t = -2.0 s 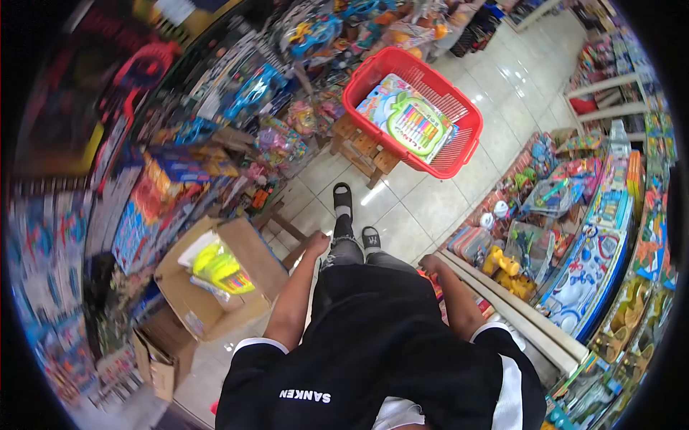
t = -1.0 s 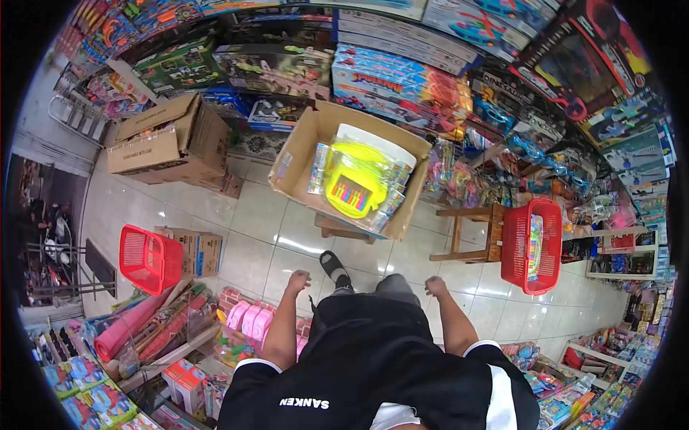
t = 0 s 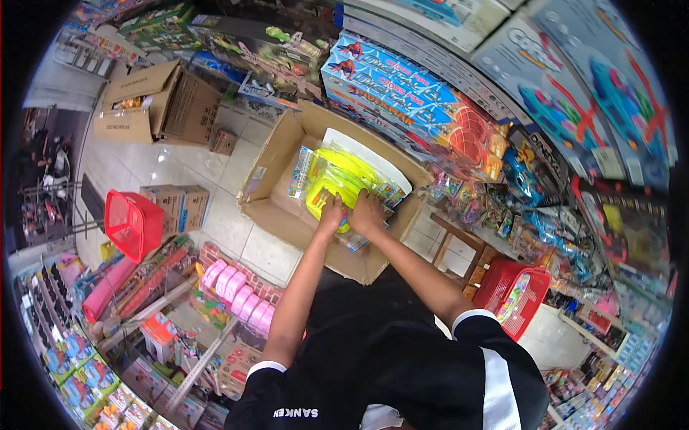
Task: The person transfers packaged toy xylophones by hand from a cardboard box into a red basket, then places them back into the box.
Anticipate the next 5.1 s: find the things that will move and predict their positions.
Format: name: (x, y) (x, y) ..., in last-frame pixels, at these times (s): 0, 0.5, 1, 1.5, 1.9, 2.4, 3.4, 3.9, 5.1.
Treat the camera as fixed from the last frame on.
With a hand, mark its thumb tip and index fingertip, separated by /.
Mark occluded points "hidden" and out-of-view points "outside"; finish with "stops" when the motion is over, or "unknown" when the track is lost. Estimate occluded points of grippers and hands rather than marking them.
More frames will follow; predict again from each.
bagged yellow-green apple xylophone: (327, 200) (322, 205) (273, 210) (267, 240) (273, 255) (327, 328) (404, 396) (455, 377) (511, 321)
bagged yellow-green apple xylophone: hidden (343, 186) (340, 184) (328, 216) (314, 238) (350, 309) (405, 386) (453, 367) (500, 312)
left hand: (339, 194)/(336, 196) (319, 202)/(317, 202) (255, 237)/(255, 230) (241, 263)/(245, 254) (250, 276)/(252, 265) (331, 345)/(320, 330) (395, 405)/(390, 398) (442, 389)/(439, 380) (509, 341)/(494, 342)
right hand: (351, 210)/(364, 196) (343, 224)/(333, 207) (354, 197)/(361, 181) (339, 231)/(346, 221) (334, 272)/(335, 254) (362, 350)/(350, 336) (430, 391)/(428, 383) (472, 380)/(472, 367) (524, 308)/(521, 297)

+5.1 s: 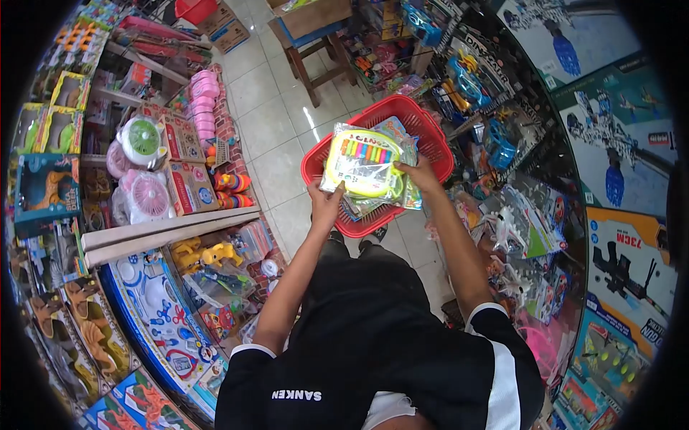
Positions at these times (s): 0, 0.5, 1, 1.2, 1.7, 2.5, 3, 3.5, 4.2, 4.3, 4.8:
bagged lime-green apple xylophone: (306, 1) (306, 1) (306, 1) (306, 1) (306, 1) (306, 1) (306, 1) (304, 2) outside outside (274, 6)
left hand: (344, 185)/(327, 177) (355, 202)/(346, 179) (295, 177)/(297, 164) (248, 183)/(246, 176) (244, 243)/(246, 247) (222, 129)/(227, 131) (228, 72)/(231, 75) outside outside outside outside
right hand: (394, 165)/(398, 152) (380, 171)/(384, 151) (364, 148)/(376, 123) (298, 135)/(299, 122) (303, 162)/(313, 155) (330, 109)/(334, 110) (351, 24)/(355, 27) outside outside outside outside

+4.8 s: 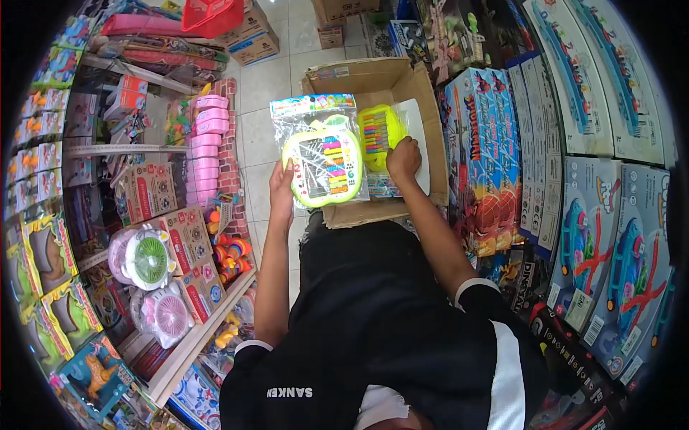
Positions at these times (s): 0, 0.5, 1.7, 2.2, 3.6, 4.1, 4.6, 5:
bagged lime-green apple xylophone: (325, 167) (321, 170) (289, 207) (327, 278) hidden hidden hidden hidden
bagged yellow-green apple xylophone: (379, 135) (374, 136) (315, 229) (327, 293) (363, 364) stops
left hand: (290, 162)/(297, 155) (289, 167)/(296, 160) (284, 211)/(292, 197) (322, 281)/(332, 264) (353, 359)/(373, 352) (352, 371)/(367, 371) (242, 283)/(243, 277) (251, 258)/(249, 259)
right hand: (393, 150)/(404, 145) (393, 139)/(396, 126) (353, 252)/(361, 245) (350, 311)/(362, 306) (361, 363)/(380, 373) (366, 388)/(377, 388) (311, 351)/(310, 352) (314, 324)/(314, 325)

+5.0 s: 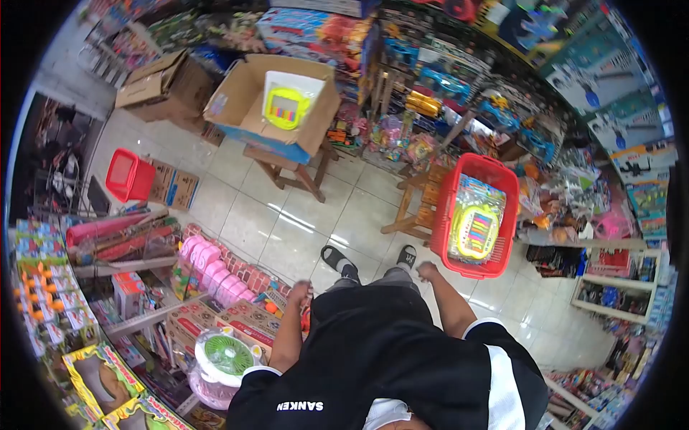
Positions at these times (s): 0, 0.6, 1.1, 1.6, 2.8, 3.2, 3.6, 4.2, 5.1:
bagged yellow-green apple xylophone: (285, 107) (285, 107) (285, 107) (285, 107) (276, 114) (274, 107) (260, 134) (238, 185) (352, 297)
green apple xylophone on printed card: (293, 95) (293, 95) (293, 95) (293, 95) (286, 94) (276, 96) (275, 91) (251, 143) (340, 201)
left hand: (309, 278)/(311, 283) (291, 297)/(295, 298) (263, 269)/(268, 270) (215, 181)/(219, 183) (264, 93)/(266, 93) (257, 111)/(261, 117) (249, 107)/(253, 102) (236, 145)/(244, 143) (318, 180)/(327, 178)
right hand: (415, 268)/(417, 272) (361, 223)/(365, 225) (337, 191)/(343, 194) (330, 170)/(336, 166) (291, 100)/(300, 116) (280, 97)/(286, 108) (282, 104)/(291, 103) (257, 162)/(271, 161) (367, 318)/(372, 313)

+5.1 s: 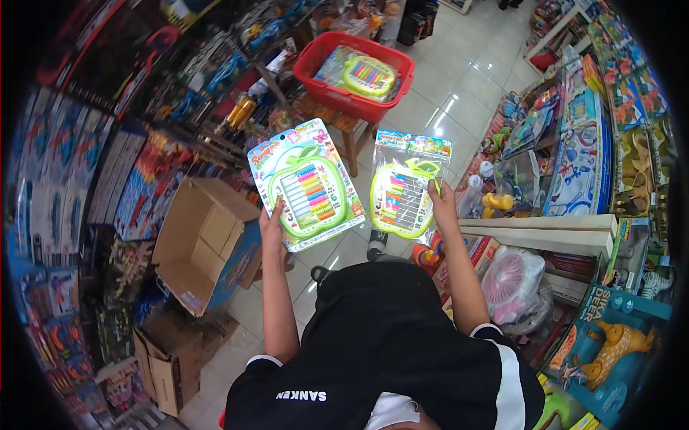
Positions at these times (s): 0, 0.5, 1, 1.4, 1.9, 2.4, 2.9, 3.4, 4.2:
bagged yellow-green apple xylophone: (405, 198) (420, 162) (429, 110) (433, 100) (428, 82) (408, 77) (367, 68) (364, 72) (368, 78)
green apple xylophone on printed card: (306, 186) (325, 134) (335, 79) (350, 70) (354, 82) (353, 53) (353, 53) hidden hidden
left hand: (281, 203)/(282, 196) (302, 147)/(299, 143) (321, 83)/(316, 83) (347, 76)/(334, 79) (354, 98)/(349, 106) (363, 58)/(360, 69) (351, 59)/(349, 64) (352, 80)/(338, 74) (306, 73)/(293, 66)
right hand: (427, 183)/(425, 180) (444, 153)/(445, 152) (455, 94)/(451, 101) (457, 81)/(453, 88) (449, 61)/(444, 68) (424, 50)/(424, 59) (389, 58)/(395, 50) (367, 83)/(365, 65) (400, 90)/(410, 85)

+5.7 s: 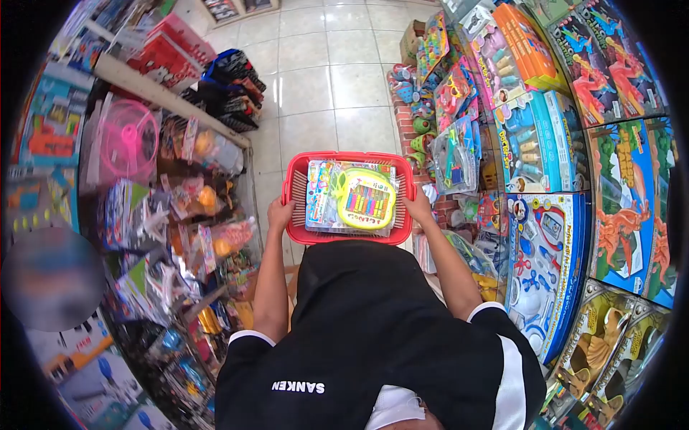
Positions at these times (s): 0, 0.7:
bagged yellow-green apple xylophone: (366, 200) (367, 117)
red plastic basket: (349, 198) (354, 107)
left hand: (292, 203)/(289, 199) (300, 113)/(297, 112)
right hand: (403, 199)/(413, 186) (403, 122)/(406, 115)

